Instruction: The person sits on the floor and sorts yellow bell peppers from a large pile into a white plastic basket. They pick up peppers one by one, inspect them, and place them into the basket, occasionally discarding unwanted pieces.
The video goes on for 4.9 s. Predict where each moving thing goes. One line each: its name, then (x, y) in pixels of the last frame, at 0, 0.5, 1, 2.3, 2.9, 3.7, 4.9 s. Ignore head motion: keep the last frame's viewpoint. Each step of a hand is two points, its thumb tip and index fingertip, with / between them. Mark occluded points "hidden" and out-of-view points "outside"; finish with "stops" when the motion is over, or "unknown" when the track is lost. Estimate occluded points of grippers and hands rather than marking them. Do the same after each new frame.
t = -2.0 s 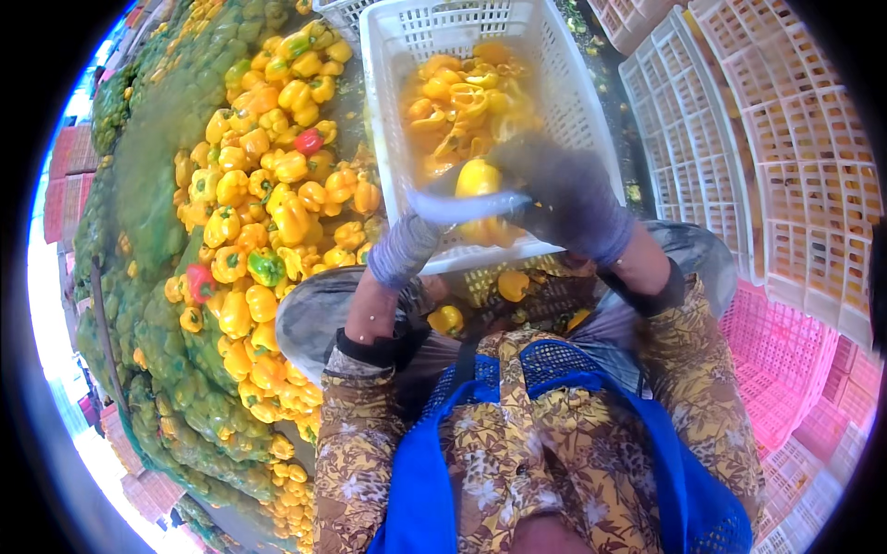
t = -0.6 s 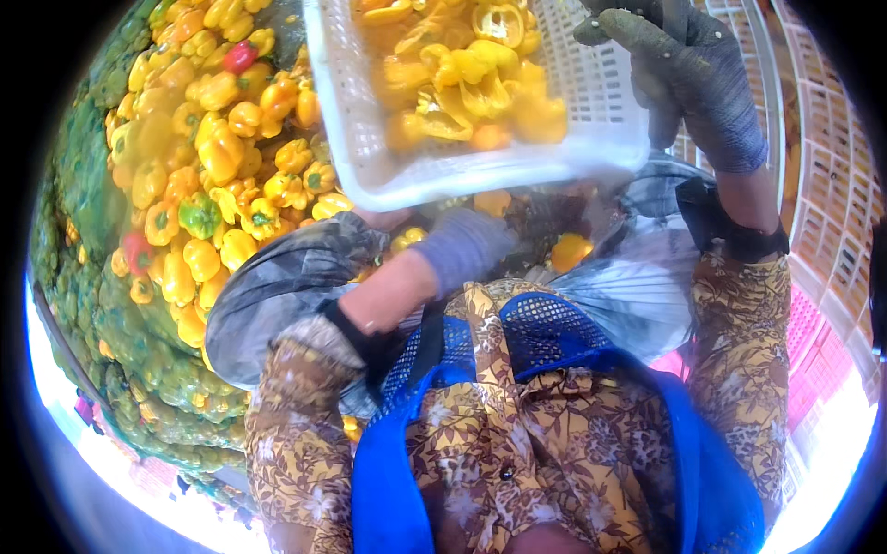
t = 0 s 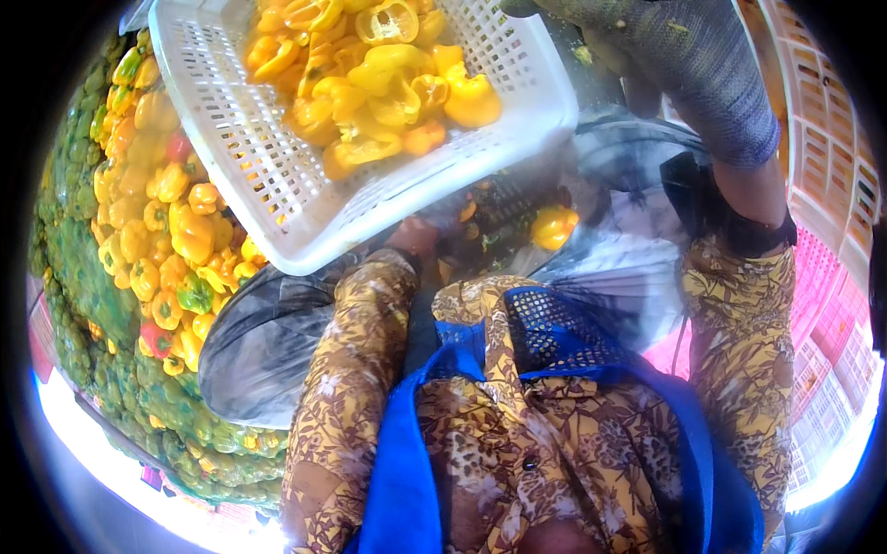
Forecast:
curved knife: outside outside (367, 157) (273, 147) (304, 56) hidden hidden
round yellow bell pepper: (441, 198) (437, 173) (292, 172) (329, 146) (354, 200) hidden hidden
left hand: (466, 223)/(468, 191) (464, 218)/(391, 125) (330, 209)/(217, 179) (358, 231)/(311, 91) (330, 246)/(347, 126) (313, 201)/(262, 136) (546, 245)/(553, 222)
right hand: outside (563, 111)/(535, 45) (428, 220)/(400, 170) (366, 188)/(328, 98) (353, 190)/(373, 177) unknown

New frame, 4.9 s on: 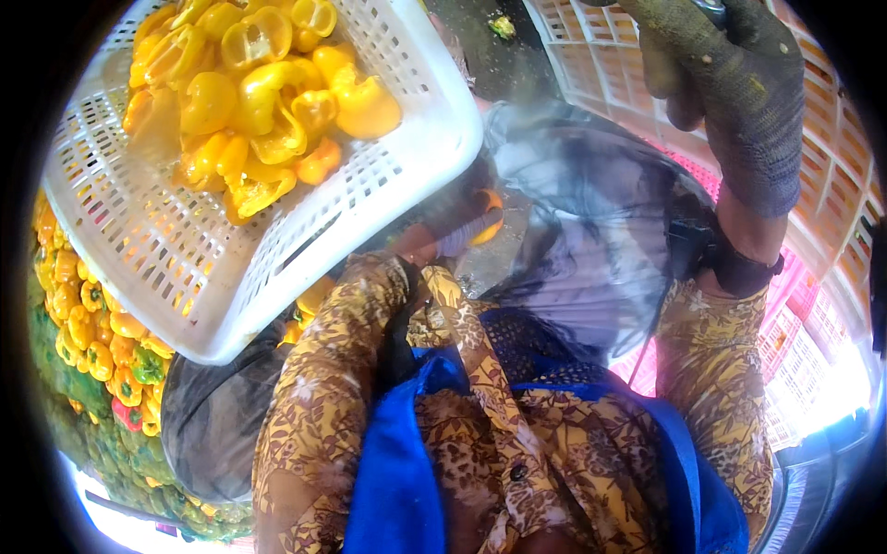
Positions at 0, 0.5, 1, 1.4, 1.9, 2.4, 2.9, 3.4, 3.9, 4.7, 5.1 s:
curved knife: hidden outside outside hidden (107, 397) (111, 328) (147, 181) (63, 173) (88, 341) (77, 256) (59, 205)
yellow and green bell pepper: (486, 217) (461, 190) outside outside hidden hidden (74, 424) (115, 394) (108, 442) (137, 447) (157, 427)
left hand: (490, 229)/(493, 203) (479, 257)/(497, 236) (368, 417)/outside unknown
right hand: outside (602, 22)/outside (598, 413)/(448, 141) unknown

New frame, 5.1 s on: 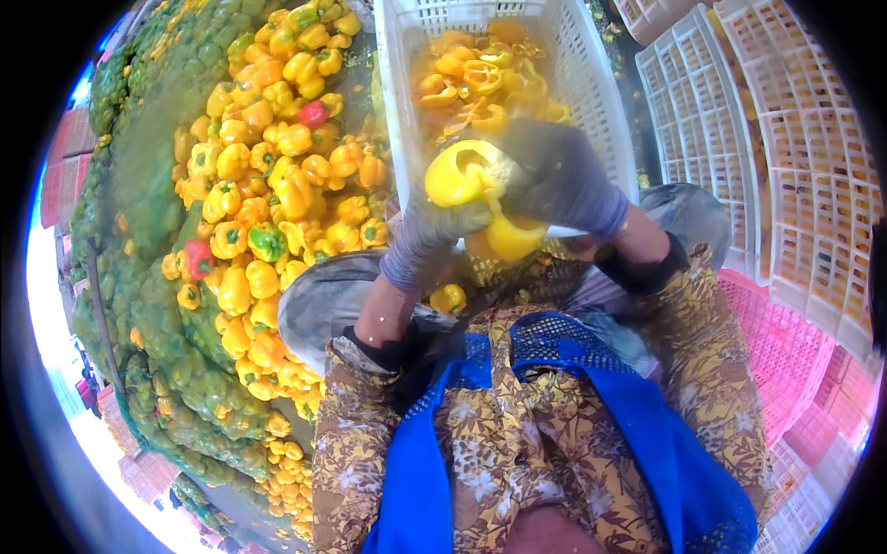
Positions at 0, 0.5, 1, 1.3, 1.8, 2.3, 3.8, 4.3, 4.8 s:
curved knife: (483, 101) (516, 77) outside (482, 87) (478, 109) (404, 124) hidden (493, 51) (560, 12)
yellow and green bell pepper: (480, 191) (458, 193) hidden hidden hidden hidden hidden hidden hidden
lobed yellow bell pepper: hidden hidden hidden hidden hidden (340, 148) (301, 86) (487, 135) (465, 145)
left hand: (489, 216)/(482, 140) (440, 192)/(460, 153) (218, 225)/(229, 167) (332, 239)/(323, 219) (392, 233)/(387, 221) (355, 185)/(312, 128) (284, 89)/(276, 65) (489, 157)/(461, 108) (448, 163)/(434, 105)
right hand: (494, 193)/(498, 154) (493, 153)/(506, 134) (500, 13)/(504, 5) (486, 143)/(488, 127) (492, 155)/(489, 136) (429, 180)/(422, 146) (490, 201)/(491, 179) (509, 158)/(503, 126) (537, 97)/(524, 60)

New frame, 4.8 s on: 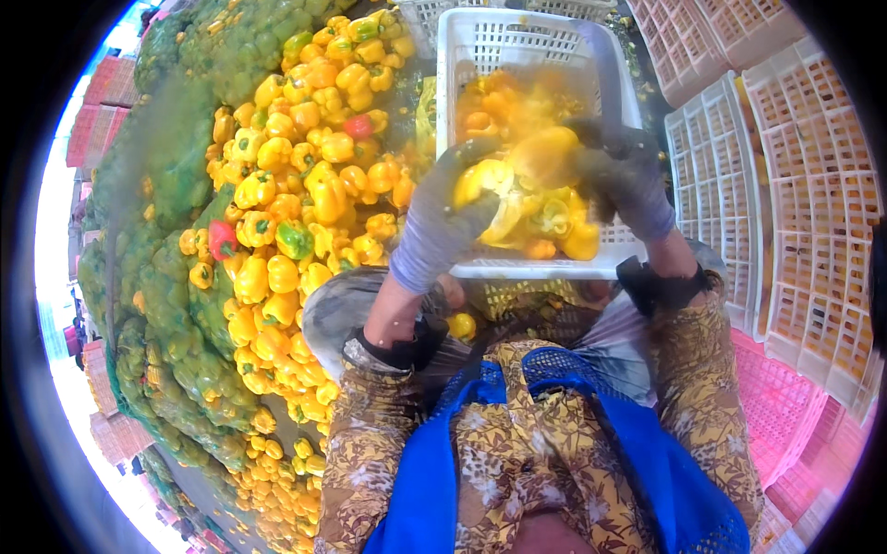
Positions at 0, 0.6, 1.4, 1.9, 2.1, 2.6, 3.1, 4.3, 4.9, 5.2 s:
curved knife: (608, 76) (511, 180) (511, 114) (510, 79) (540, 92) (518, 92) (461, 118) (585, 51) (509, 154) (494, 142)
lobed yellow bell pepper: (510, 183) (508, 202) (519, 193) hidden hidden hidden hidden hidden hidden hidden
orange-yellow bell pepper: (383, 176) (383, 176) (383, 176) (389, 180) (392, 182) (398, 186) (412, 94) (520, 103) (538, 170) (518, 161)
left hand: (492, 197)/(489, 142) (508, 210)/(503, 184) (522, 183)/(506, 149) (371, 177)/(366, 156) (393, 179)/(389, 169) (400, 200)/(388, 179) (441, 123)/(390, 80) (517, 140)/(467, 59) (539, 164)/(514, 116) (499, 139)/(502, 116)
right hand: (579, 150)/(571, 114) (522, 217)/(522, 189) (523, 113)/(519, 102) (501, 126)/(503, 119) (527, 140)/(529, 133) (513, 146)/(511, 134) (483, 165)/(479, 141) (561, 117)/(546, 123) (545, 177)/(524, 130) (526, 149)/(522, 103)

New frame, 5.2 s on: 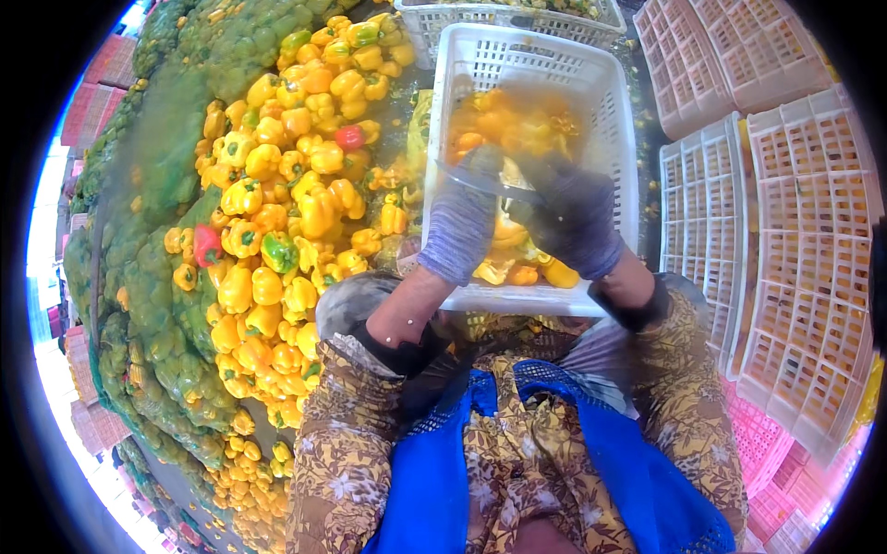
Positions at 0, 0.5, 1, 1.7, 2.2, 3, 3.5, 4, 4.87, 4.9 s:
curved knife: (488, 186) (520, 135) (543, 99) (473, 119) (584, 110) (480, 184) (511, 137) (569, 140) (485, 197) (484, 192)
large yellow bell pepper: (315, 206) (313, 199) (311, 194) (391, 150) (510, 211) (347, 146) (477, 192) (480, 247) (473, 208) (475, 207)
left hand: (493, 178)/(498, 152) (419, 175)/(405, 137) (333, 217)/(324, 186) (389, 189)/(362, 117) (517, 274)/(458, 135) (365, 175)/(318, 131) (481, 242)/(474, 158) (367, 305)/(424, 233) (477, 232)/(483, 163) (480, 231)/(486, 161)
right hand: (520, 193)/(521, 147) (593, 131)/(581, 127) (523, 149)/(527, 134) (464, 187)/(456, 150) (572, 186)/(521, 146) (494, 242)/(485, 195) (498, 265)/(506, 162) (582, 250)/(533, 189) (507, 221)/(520, 153) (509, 220)/(522, 153)

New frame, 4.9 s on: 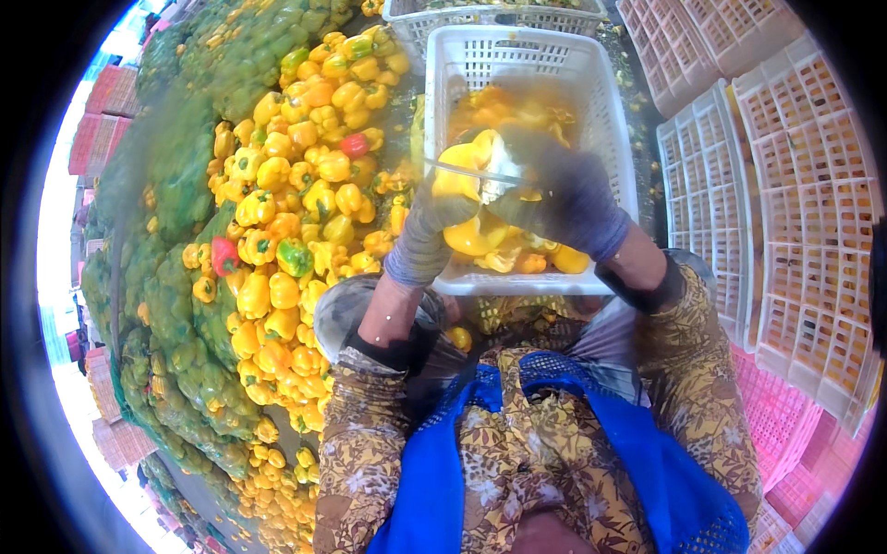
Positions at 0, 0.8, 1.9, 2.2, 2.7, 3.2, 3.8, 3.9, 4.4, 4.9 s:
curved knife: (475, 173) (499, 174) (528, 100) (510, 120) (444, 178) (468, 190) (401, 246) (414, 246) (563, 272) hidden
large yellow bell pepper: (471, 191) (478, 186) (474, 159) (474, 159) hidden hidden hidden hidden hidden hidden
orange-yellow bell pepper with green stem: hidden hidden (403, 213) (391, 213) (365, 137) (312, 189) (291, 254) (316, 268) (566, 277) (584, 382)
left hand: (469, 205)/(477, 146) (484, 204)/(473, 180) (418, 226)/(400, 208) (410, 218)/(393, 206) (404, 163)/(367, 122) (290, 196)/(283, 174) (352, 248)/(302, 213) (385, 255)/(321, 212) (547, 277)/(527, 229) (554, 360)/(561, 298)
right hand: (502, 198)/(507, 134) (505, 156)/(513, 130) (507, 151)/(516, 143) (497, 169)/(500, 156) (458, 204)/(454, 170) (468, 206)/(457, 183) (415, 266)/(400, 224) (439, 276)/(426, 232) (562, 308)/(561, 286) (584, 369)/(609, 308)

